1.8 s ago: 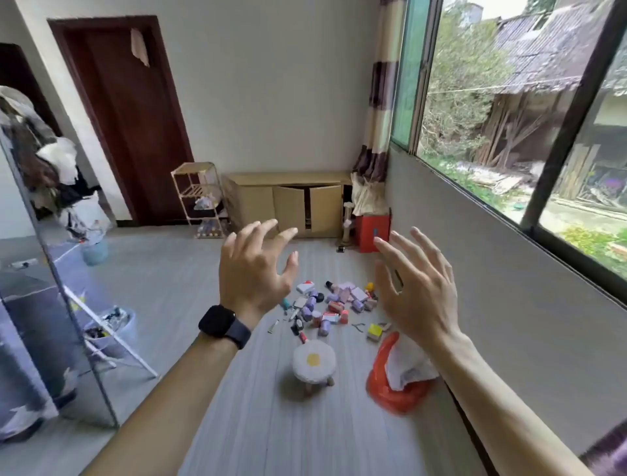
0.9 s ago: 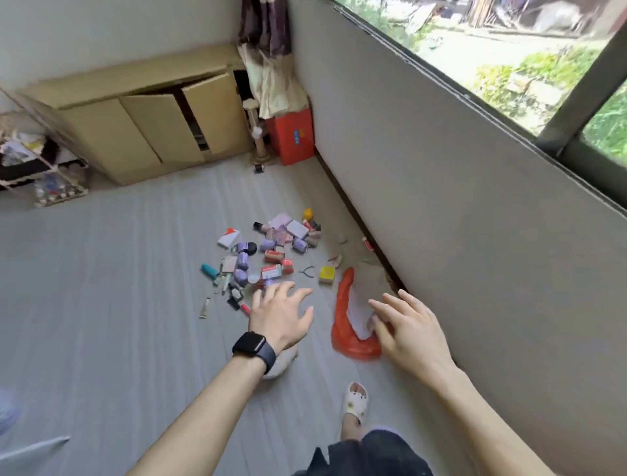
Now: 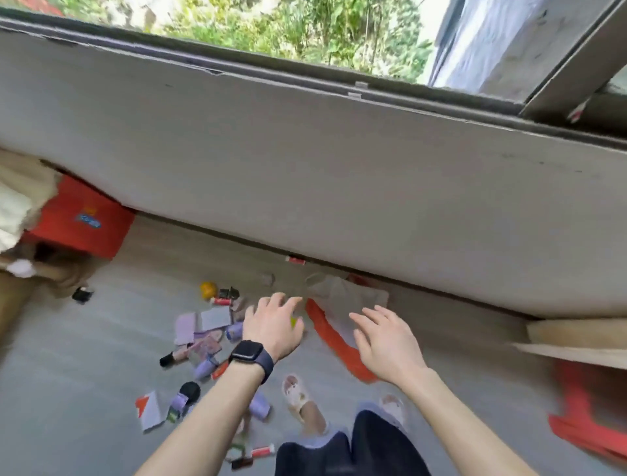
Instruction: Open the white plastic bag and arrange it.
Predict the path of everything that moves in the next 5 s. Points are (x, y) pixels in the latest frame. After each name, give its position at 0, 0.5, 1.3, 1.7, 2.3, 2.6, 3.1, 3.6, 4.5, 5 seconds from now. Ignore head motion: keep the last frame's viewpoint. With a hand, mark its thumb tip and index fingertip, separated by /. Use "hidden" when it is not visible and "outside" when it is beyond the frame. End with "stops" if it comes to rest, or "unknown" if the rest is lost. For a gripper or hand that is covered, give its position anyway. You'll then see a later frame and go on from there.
white plastic bag: (343, 302) (343, 302) (365, 310) (358, 305) (324, 347) (337, 358) (342, 368) (337, 363) (344, 357) (340, 351)
left hand: (301, 315)/(300, 295) (314, 300)/(315, 284) (346, 332)/(347, 306) (330, 299)/(332, 296) (314, 348)/(324, 339) (319, 348)/(328, 355) (323, 353)/(341, 355) (326, 349)/(320, 354) (327, 358)/(315, 348) (309, 362)/(315, 325)
right hand: (357, 328)/(350, 311) (341, 307)/(343, 295) (366, 299)/(369, 295) (360, 314)/(366, 307) (334, 358)/(345, 342) (362, 347)/(367, 341) (365, 368)/(368, 350) (365, 353)/(377, 353) (374, 373)/(364, 344) (372, 374)/(365, 335)

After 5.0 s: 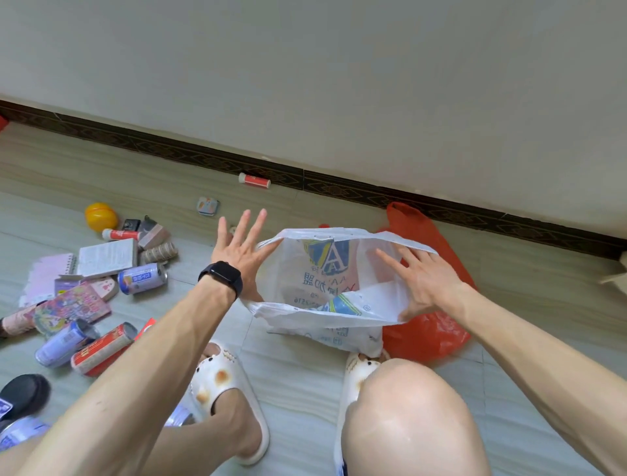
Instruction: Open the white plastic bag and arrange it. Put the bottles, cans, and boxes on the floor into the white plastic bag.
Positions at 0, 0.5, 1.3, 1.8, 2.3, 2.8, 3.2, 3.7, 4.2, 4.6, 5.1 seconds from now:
white plastic bag: (331, 287) (323, 301) (329, 281) (325, 283) (330, 285) (327, 284) (329, 282) (331, 271) stops
left hand: (268, 304)/(281, 227) (310, 275)/(321, 265) (320, 288)/(315, 291) (303, 290)/(310, 282) (301, 264)/(310, 238) (300, 310)/(317, 274) (283, 274)/(309, 238) (279, 264)/(283, 234) (73, 285)/(56, 244) (104, 359)/(87, 337) (99, 320)/(84, 358)
right hand: (398, 321)/(379, 245) (329, 276)/(326, 272) (329, 271)/(322, 263) (340, 256)/(331, 236) (360, 300)/(341, 275) (342, 280)/(331, 238) (357, 299)/(346, 254) (323, 269)/(318, 240) (152, 269)/(130, 225) (132, 304)/(99, 277) (141, 291)/(131, 266)

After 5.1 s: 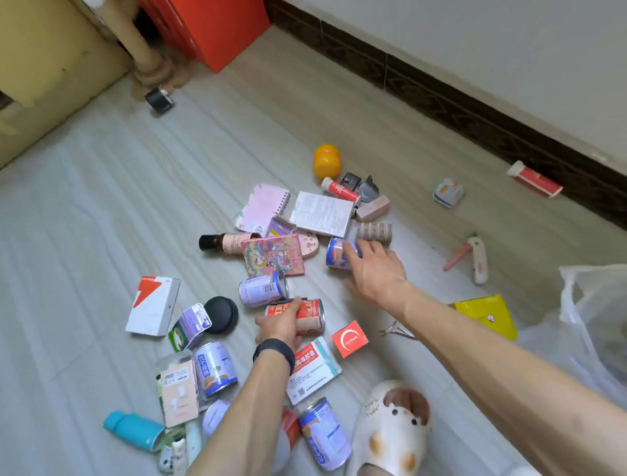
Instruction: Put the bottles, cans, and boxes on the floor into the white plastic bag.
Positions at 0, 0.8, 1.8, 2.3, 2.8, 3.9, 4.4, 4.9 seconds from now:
white plastic bag: (588, 339) (588, 339) (588, 339) (578, 391) (575, 367) stops
red can with white lid: (296, 315) (356, 259) (597, 343) (589, 341) stops
purple drink can: (345, 254) (490, 293) outside outside stops
red can with white lid: (284, 437) (284, 437) (284, 437) (284, 437) (284, 437) (281, 427) (429, 334) outside
purple drink can: (324, 434) (324, 434) (324, 434) (324, 434) (324, 434) (321, 416) (537, 390) outside
left hand: (303, 292)/(271, 312) (389, 249)/(323, 225) (603, 361)/outside (574, 409)/outside (373, 323)/(362, 270) (300, 445)/(267, 415) (460, 380)/(430, 298) outside
right hand: (350, 278)/(347, 241) (531, 318)/(528, 280) outside outside (517, 376)/(562, 267) (316, 441)/(336, 396) (527, 421)/(532, 372) outside

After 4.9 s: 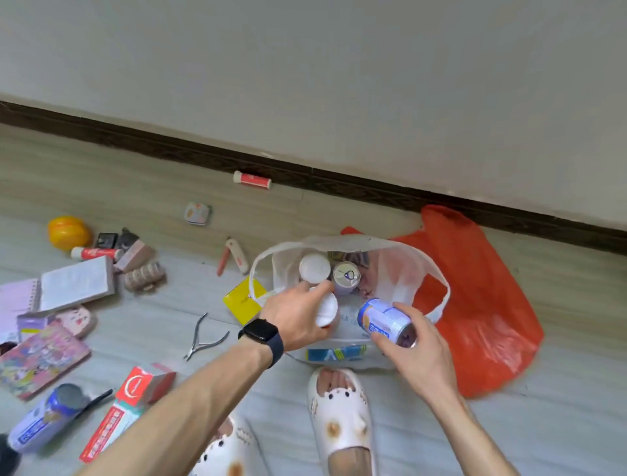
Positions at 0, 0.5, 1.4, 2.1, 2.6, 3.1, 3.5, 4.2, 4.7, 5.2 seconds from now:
red can with white lid: (324, 310) (312, 300) hidden hidden hidden (309, 300) stops
purple drink can: (387, 323) (340, 306) hidden hidden hidden (341, 306) stops
purple drink can with black straw: (47, 418) (47, 418) (47, 418) (37, 414) (15, 394) (184, 349) (396, 314) (381, 276) (369, 283) (371, 283)
purple drink can: outside outside hidden outside outside (28, 369) (284, 297) (292, 309) (314, 312) (343, 314)
left hand: (335, 320)/(330, 291) (304, 316)/(321, 285) outside outside outside (63, 355)/(39, 309) (307, 306)/(279, 255) (312, 316)/(284, 277) (334, 320)/(309, 278) (348, 336)/(328, 262)
right hand: (375, 338)/(389, 309) (342, 322)/(341, 289) outside (60, 419)/(30, 401) (9, 418)/(18, 373) (180, 401)/(189, 337) (370, 336)/(402, 293) (368, 267)/(392, 273) (364, 299)/(377, 263) (339, 315)/(337, 293)

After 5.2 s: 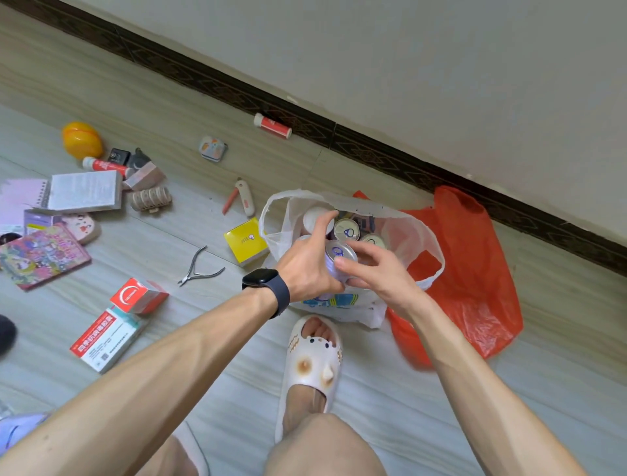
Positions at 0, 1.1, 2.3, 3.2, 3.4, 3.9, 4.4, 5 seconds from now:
white plastic bag: (358, 255) (335, 257) (363, 253) stops
purple drink can: (340, 261) (362, 281) hidden hidden hidden (364, 281) stops
red, white and teal medicine box: (107, 338) (107, 338) (107, 338) (114, 325) (104, 324) (151, 234) (312, 219) (337, 260)
small red box: (138, 296) (138, 296) (138, 296) (129, 297) (138, 295) (299, 210) (340, 300) (326, 288)
left hand: (340, 285)/(335, 211) (339, 321)/(354, 322) (174, 244)/(180, 216) (122, 343)/(89, 310) (112, 337)/(87, 316) (163, 266)/(144, 205) (323, 248)/(302, 205) (339, 291)/(327, 236)
right hand: (336, 261)/(337, 244) (355, 274)/(370, 283) (241, 260)/(228, 227) (141, 306)/(107, 294) (126, 300)/(129, 278) (297, 213)/(312, 199) (336, 307)/(342, 279) (363, 250)/(349, 256)

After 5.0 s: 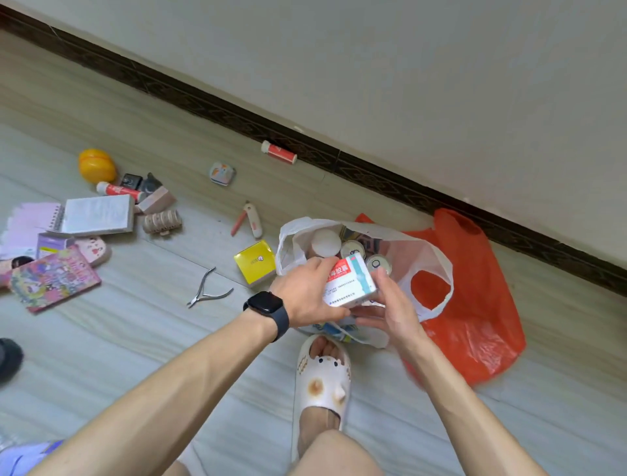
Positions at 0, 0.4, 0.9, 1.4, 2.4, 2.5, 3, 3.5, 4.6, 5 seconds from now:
white plastic bag: (372, 275) (360, 281) (360, 281) (359, 280) (329, 258) stops
red, white and teal medicine box: (347, 281) (389, 294) (306, 291) stops
small red box: (335, 307) (326, 298) stops
small purple box: (54, 245) (54, 245) (54, 245) (54, 245) (54, 245) (54, 245) (54, 245) (56, 243) (33, 312) (90, 303)
small pink patterned case: (91, 250) (91, 250) (91, 250) (91, 250) (91, 250) (91, 250) (91, 250) (91, 251) (163, 310) (181, 317)
left hand: (350, 311)/(337, 258) (296, 324)/(303, 311) (276, 303)/(287, 303) (276, 303)/(287, 300) outside outside outside (69, 257)/(33, 229) (22, 324)/(18, 296) (78, 309)/(81, 280)
right hand: (372, 271)/(358, 277) (393, 296)/(401, 286) (311, 297)/(318, 283) (301, 301)/(304, 277) (21, 280)/outside outside outside (100, 261)/(83, 241) (153, 311)/(169, 309) (161, 356)/(186, 309)

